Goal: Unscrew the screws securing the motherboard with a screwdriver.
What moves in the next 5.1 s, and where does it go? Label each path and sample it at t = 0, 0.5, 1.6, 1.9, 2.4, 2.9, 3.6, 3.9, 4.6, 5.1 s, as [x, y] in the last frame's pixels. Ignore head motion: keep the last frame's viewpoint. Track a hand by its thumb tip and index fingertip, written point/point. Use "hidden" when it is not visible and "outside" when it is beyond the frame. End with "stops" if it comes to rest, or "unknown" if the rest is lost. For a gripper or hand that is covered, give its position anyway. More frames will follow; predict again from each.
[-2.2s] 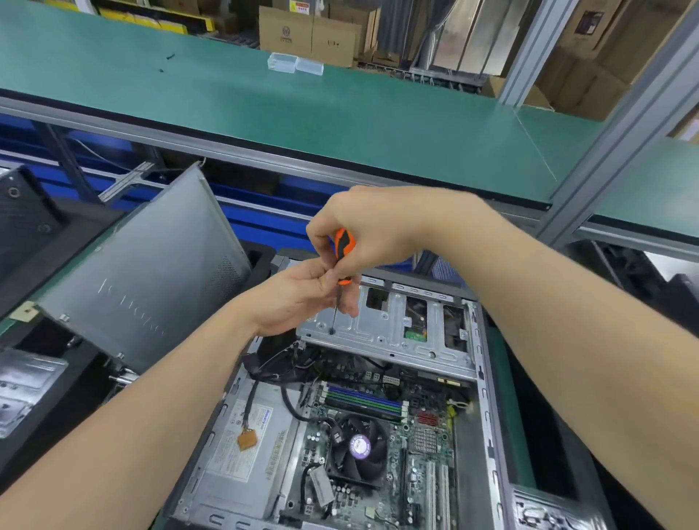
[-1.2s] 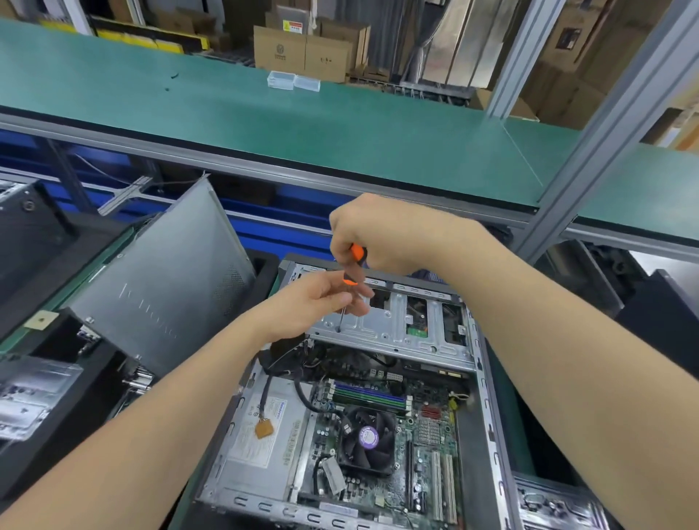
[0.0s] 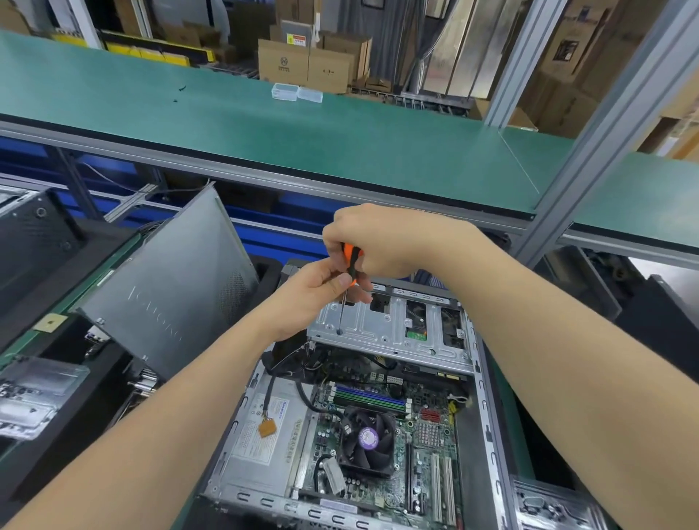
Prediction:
orange and black screwdriver: [351, 270] [355, 277] [350, 272] [349, 270] [341, 271] [337, 268] [223, 244] [229, 240] [219, 233] [233, 205]
left hand: [349, 273]/[363, 278] [353, 274]/[370, 277] [348, 275]/[366, 273] [350, 279]/[367, 287] [348, 281]/[361, 281] [332, 310]/[337, 300] [225, 296]/[236, 295] [222, 297]/[228, 298] [211, 304]/[218, 302] [224, 353]/[238, 352]
right hand: [365, 261]/[345, 267] [320, 239]/[356, 239] [326, 250]/[347, 247] [358, 262]/[348, 274] [320, 247]/[345, 244] [322, 275]/[333, 278] [210, 250]/[223, 255] [216, 246]/[230, 253] [207, 238]/[218, 247] [217, 205]/[236, 217]

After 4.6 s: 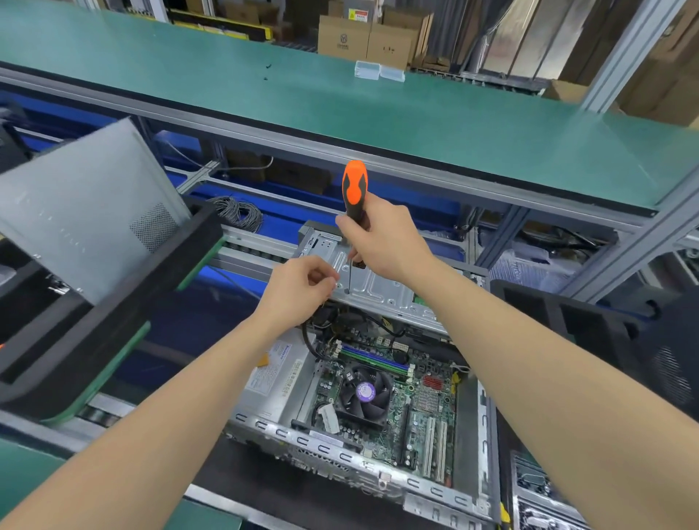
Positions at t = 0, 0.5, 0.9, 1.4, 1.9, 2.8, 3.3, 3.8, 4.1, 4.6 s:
orange and black screwdriver: [355, 212] [368, 185] [362, 174] [358, 169] [360, 169] [400, 192] [400, 225] [375, 245] [378, 252] [395, 225]
left hand: [331, 281]/[337, 280] [337, 329]/[345, 329] [346, 330]/[344, 326] [347, 328]/[343, 324] [350, 327]/[354, 318] [335, 289]/[342, 284] [325, 354]/[311, 349] [341, 314]/[342, 316] [335, 313]/[352, 321] [344, 310]/[365, 317]
right hand: [343, 216]/[354, 226] [355, 184]/[367, 197] [350, 172]/[359, 182] [351, 169]/[355, 177] [350, 170]/[357, 179] [382, 191]/[398, 206] [382, 224]/[394, 238] [358, 243]/[365, 256] [364, 245]/[371, 259] [379, 220]/[385, 235]

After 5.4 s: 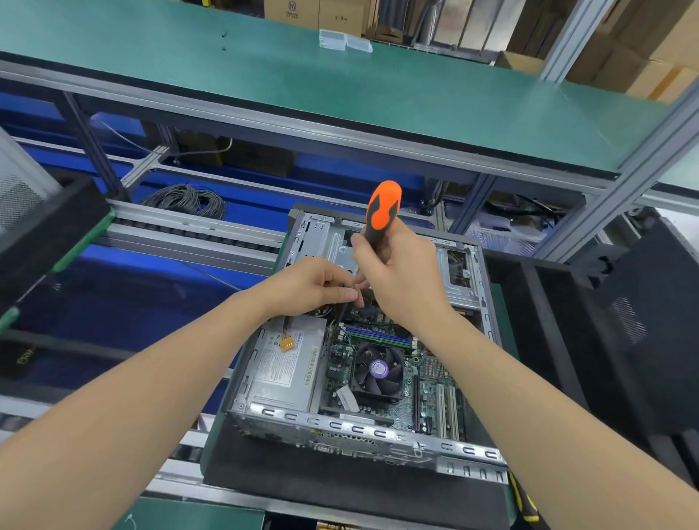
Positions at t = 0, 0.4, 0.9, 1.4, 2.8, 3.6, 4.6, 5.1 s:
orange and black screwdriver: [374, 238] [369, 239] [368, 239] [369, 239] [369, 244] [361, 232] [367, 233] [354, 237]
left hand: [357, 292]/[363, 301] [358, 295]/[364, 301] [357, 296]/[362, 303] [358, 294]/[362, 301] [367, 236]/[385, 234] [377, 254]/[355, 265] [374, 248]/[383, 255] [369, 242]/[379, 244]
right hand: [357, 236]/[364, 247] [355, 239]/[365, 251] [353, 240]/[363, 252] [355, 239]/[366, 250] [362, 195]/[375, 198] [349, 238]/[359, 226] [369, 239]/[361, 231] [349, 204]/[362, 202]

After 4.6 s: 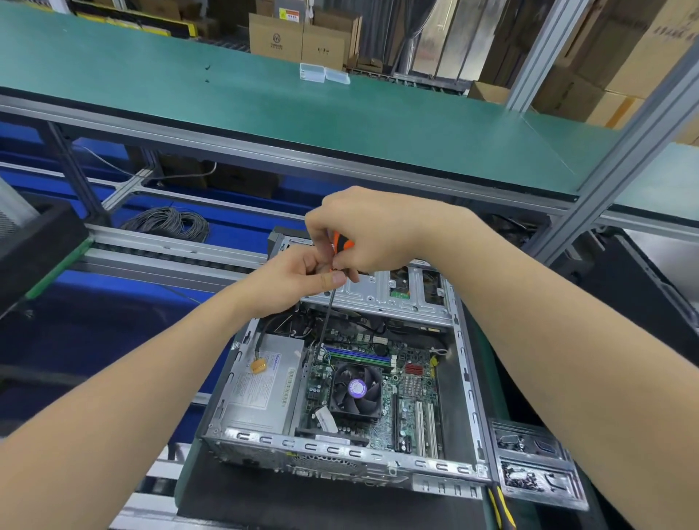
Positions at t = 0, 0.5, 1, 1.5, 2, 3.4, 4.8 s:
left hand: [346, 272]/[355, 278] [341, 267]/[350, 269] [345, 275]/[355, 278] [349, 267]/[343, 280] [343, 266]/[354, 273] [346, 266]/[341, 276] [328, 302]/[333, 313]
right hand: [339, 264]/[332, 257] [322, 230]/[333, 229] [346, 259]/[331, 261] [314, 227]/[338, 226] [341, 256]/[325, 253] [308, 235]/[332, 230] [318, 261]/[336, 278]

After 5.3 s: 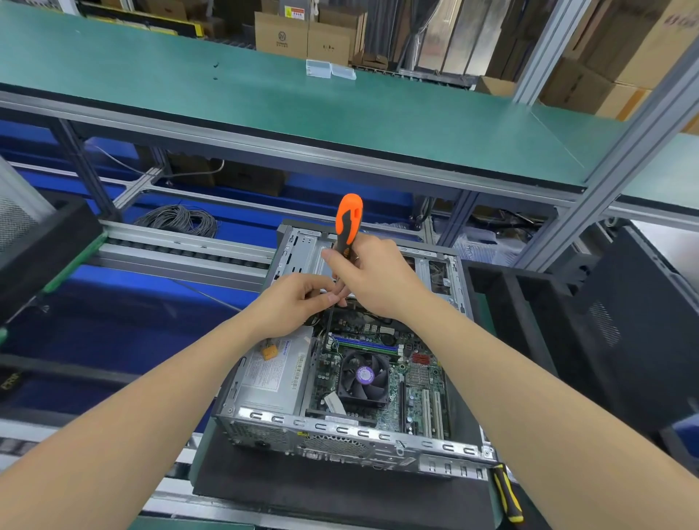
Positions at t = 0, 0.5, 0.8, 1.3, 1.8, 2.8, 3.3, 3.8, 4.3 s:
orange and black screwdriver: [343, 248] [343, 249] [342, 245] [339, 244] [342, 245] [395, 204] [443, 193] [447, 196] [373, 230]
left hand: [337, 290]/[344, 302] [337, 291]/[347, 298] [336, 293]/[343, 302] [339, 298]/[329, 305] [339, 307]/[336, 299] [321, 350]/[330, 350] [365, 374]/[356, 347] [358, 342]/[357, 344] [312, 288]/[320, 304]
right hand: [325, 248]/[344, 264] [326, 252]/[340, 266] [319, 245]/[340, 250] [329, 254]/[335, 246] [327, 255]/[339, 261] [376, 219]/[384, 238] [421, 207]/[426, 223] [426, 207]/[432, 221] [357, 243]/[365, 255]

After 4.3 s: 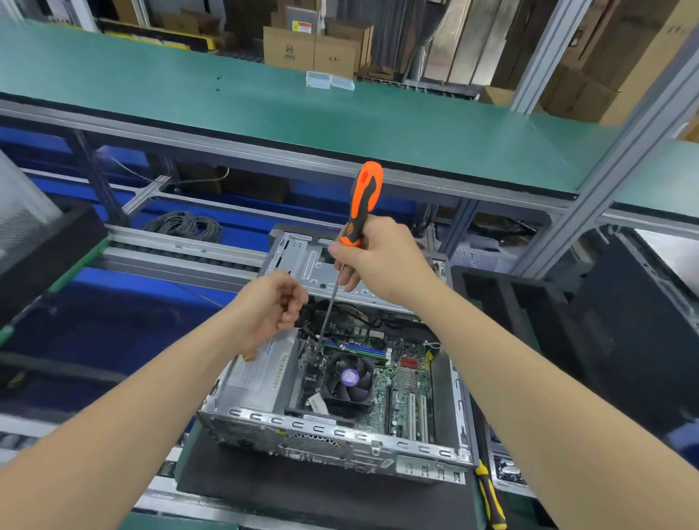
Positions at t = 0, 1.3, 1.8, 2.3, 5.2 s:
orange and black screwdriver: [353, 233] [327, 276] [325, 276] [314, 291] [302, 301]
left hand: [297, 289]/[303, 304] [319, 331]/[319, 338] [315, 331]/[316, 338] [317, 340]/[319, 334] [321, 354]/[329, 347]
right hand: [337, 245]/[345, 257] [310, 290]/[317, 296] [309, 290]/[316, 296] [302, 318]/[305, 316] [237, 300]/[309, 285]

